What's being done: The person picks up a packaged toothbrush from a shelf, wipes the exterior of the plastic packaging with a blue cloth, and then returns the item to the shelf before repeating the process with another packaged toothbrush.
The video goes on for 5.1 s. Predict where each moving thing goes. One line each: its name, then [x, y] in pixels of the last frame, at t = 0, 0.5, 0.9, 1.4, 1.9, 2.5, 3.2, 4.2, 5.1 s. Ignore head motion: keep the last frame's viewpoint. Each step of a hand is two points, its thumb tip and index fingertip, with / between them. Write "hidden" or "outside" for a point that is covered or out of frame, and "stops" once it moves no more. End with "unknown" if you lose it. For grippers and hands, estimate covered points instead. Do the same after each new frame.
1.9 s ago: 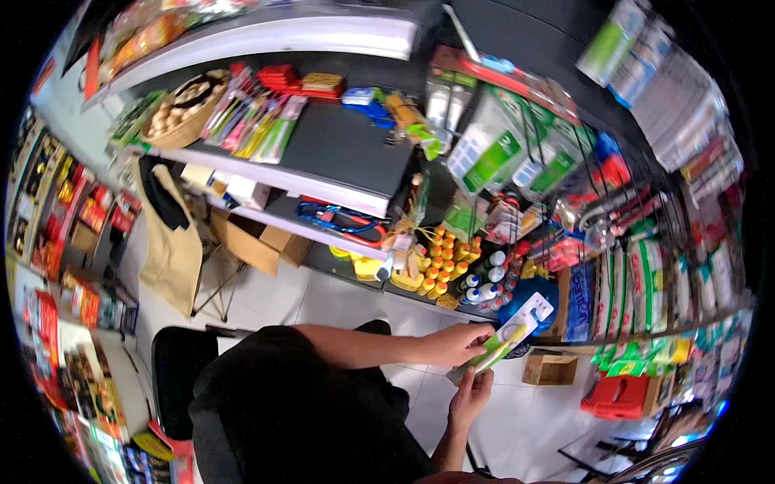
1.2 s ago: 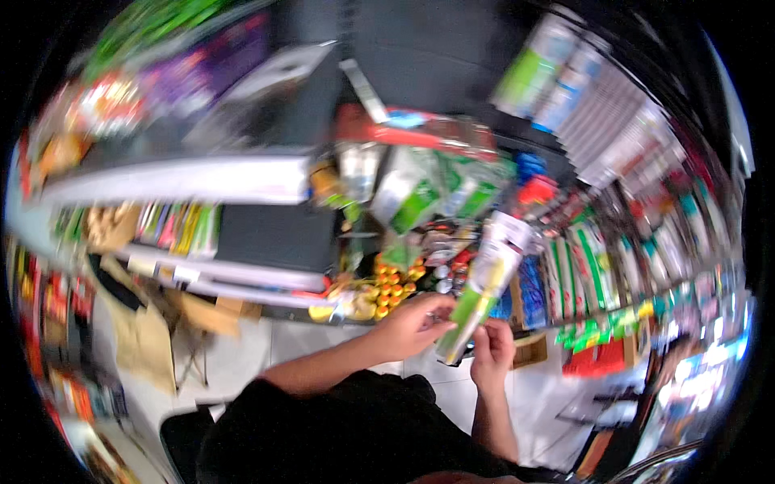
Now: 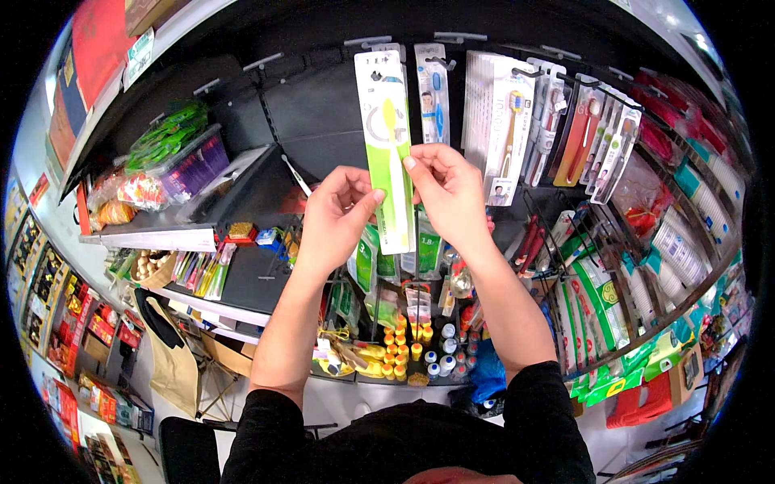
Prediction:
packaged yellow-green toothbrush: [387, 151] [390, 126] [398, 110] [399, 110] [399, 110] [399, 110] [399, 110] hidden hidden
packaged pink toothbrush: [220, 271] [220, 271] [220, 271] [220, 271] [220, 271] [220, 271] [215, 272] [274, 364] [353, 454]
left hand: [380, 192]/[375, 181] [391, 146]/[388, 142] [404, 133]/[401, 131] [377, 273]/[380, 278] [402, 377]/[399, 379] [193, 331]/[197, 331] [156, 285]/[156, 281] [209, 333]/[212, 332] [323, 472]/[324, 470]
right hand: [409, 159]/[407, 157] [428, 161]/[432, 156] [474, 251]/[473, 249] [498, 413]/[501, 412] [459, 378]/[459, 382] [227, 348]/[230, 352] [162, 283]/[166, 283] [221, 355]/[224, 355] outside

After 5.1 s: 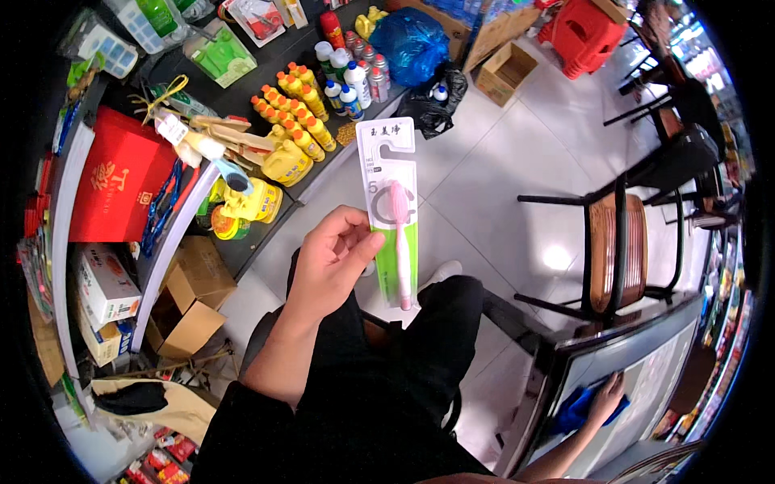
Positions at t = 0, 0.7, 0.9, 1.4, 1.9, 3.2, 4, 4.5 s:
packaged pink toothbrush: [392, 214] [382, 372] [373, 383] [362, 378] [357, 373] [358, 383] [356, 380] [354, 378]
blue cloth: [584, 408] outside outside outside outside outside outside outside
left hand: [379, 235]/[375, 226] outside outside outside outside outside outside outside
right hand: [616, 372]/[623, 370] outside outside outside outside outside outside outside

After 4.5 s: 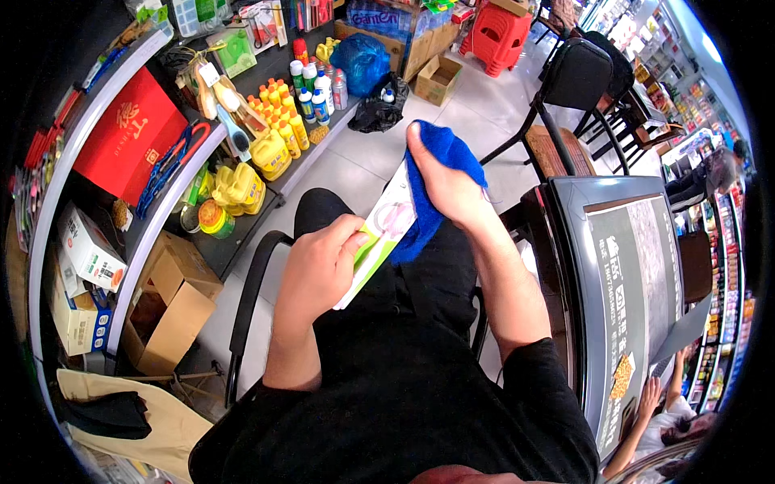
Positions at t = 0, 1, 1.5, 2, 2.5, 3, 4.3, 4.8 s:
blue cloth: [436, 181] [438, 186] [423, 201] [427, 190] stops
right hand: [398, 138]/[402, 155] [413, 186]/[409, 147] [388, 174]/[382, 153] [399, 196]/[393, 171] [400, 175]/[393, 162] [403, 168]/[400, 148] [409, 179]/[404, 166] [414, 176]/[405, 171]

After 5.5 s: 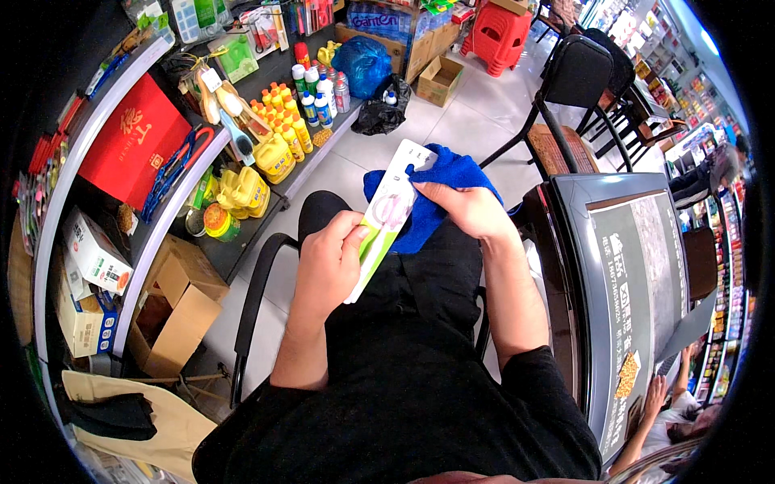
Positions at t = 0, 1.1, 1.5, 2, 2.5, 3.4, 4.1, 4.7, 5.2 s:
packaged pink toothbrush: [386, 218] [396, 228] [396, 222] [395, 220] [386, 212] [390, 216] [399, 221] [394, 221] [412, 216]
blue cloth: [434, 190] [440, 176] [453, 200] [439, 187] [424, 177] [434, 195] [430, 173] [418, 170] [465, 167]
left hand: [365, 224]/[363, 221] [372, 232]/[371, 227] [368, 229]/[368, 225] [371, 223]/[369, 217] [360, 217]/[360, 212] [368, 216]/[371, 214] [384, 223]/[382, 219] [383, 224]/[381, 221] [398, 217]/[397, 213]
right hand: [415, 181]/[408, 174] [423, 166]/[418, 164] [418, 161]/[413, 161] [415, 147]/[412, 165] [400, 170]/[397, 162] [414, 160]/[404, 165] [406, 153]/[400, 166] [392, 167]/[398, 168] [460, 138]/[445, 159]

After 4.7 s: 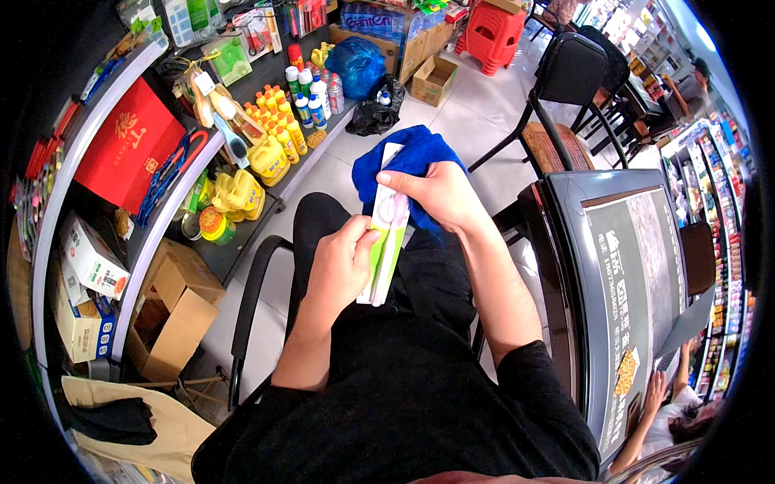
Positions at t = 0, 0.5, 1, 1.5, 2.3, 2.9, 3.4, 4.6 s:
packaged pink toothbrush: [386, 224] [404, 218] [431, 234] [423, 228] [430, 225] [420, 214] [381, 250] [378, 204]
blue cloth: [409, 172] [457, 168] [503, 167] [497, 165] [493, 188] [479, 188] [446, 209] [416, 167]
left hand: [375, 227]/[373, 224] [389, 219]/[388, 216] [419, 227]/[416, 223] [409, 226]/[411, 224] [410, 220]/[415, 216] [400, 214]/[405, 210] [363, 250]/[361, 242] [364, 214]/[368, 210]
right hand: [383, 169]/[389, 170] [451, 138]/[436, 160] [478, 174]/[471, 150] [479, 159]/[464, 139] [467, 152]/[463, 137] [457, 147]/[448, 137] [414, 165]/[401, 157] [397, 148]/[387, 142]

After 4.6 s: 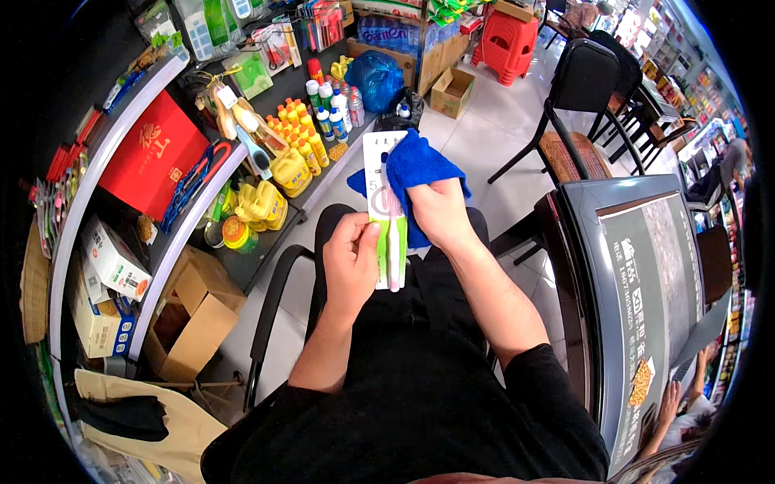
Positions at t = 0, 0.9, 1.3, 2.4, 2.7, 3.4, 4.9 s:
packaged pink toothbrush: [386, 212] [371, 211] [352, 205] [342, 204] [334, 198] [317, 195] [371, 250]
blue cloth: [418, 179] [404, 191] [390, 226] [383, 235] [382, 251] [377, 255] [426, 201]
left hand: [374, 221]/[377, 217] [358, 213]/[364, 212] [337, 207]/[342, 207] [327, 200]/[334, 199] [322, 194]/[328, 195] [299, 189]/[305, 187] [376, 224]/[376, 233]
right hand: [400, 162]/[392, 157] [386, 176]/[378, 175] [375, 220]/[368, 209] [365, 230]/[357, 223] [366, 248]/[357, 241] [366, 252]/[365, 248] [410, 187]/[401, 182]

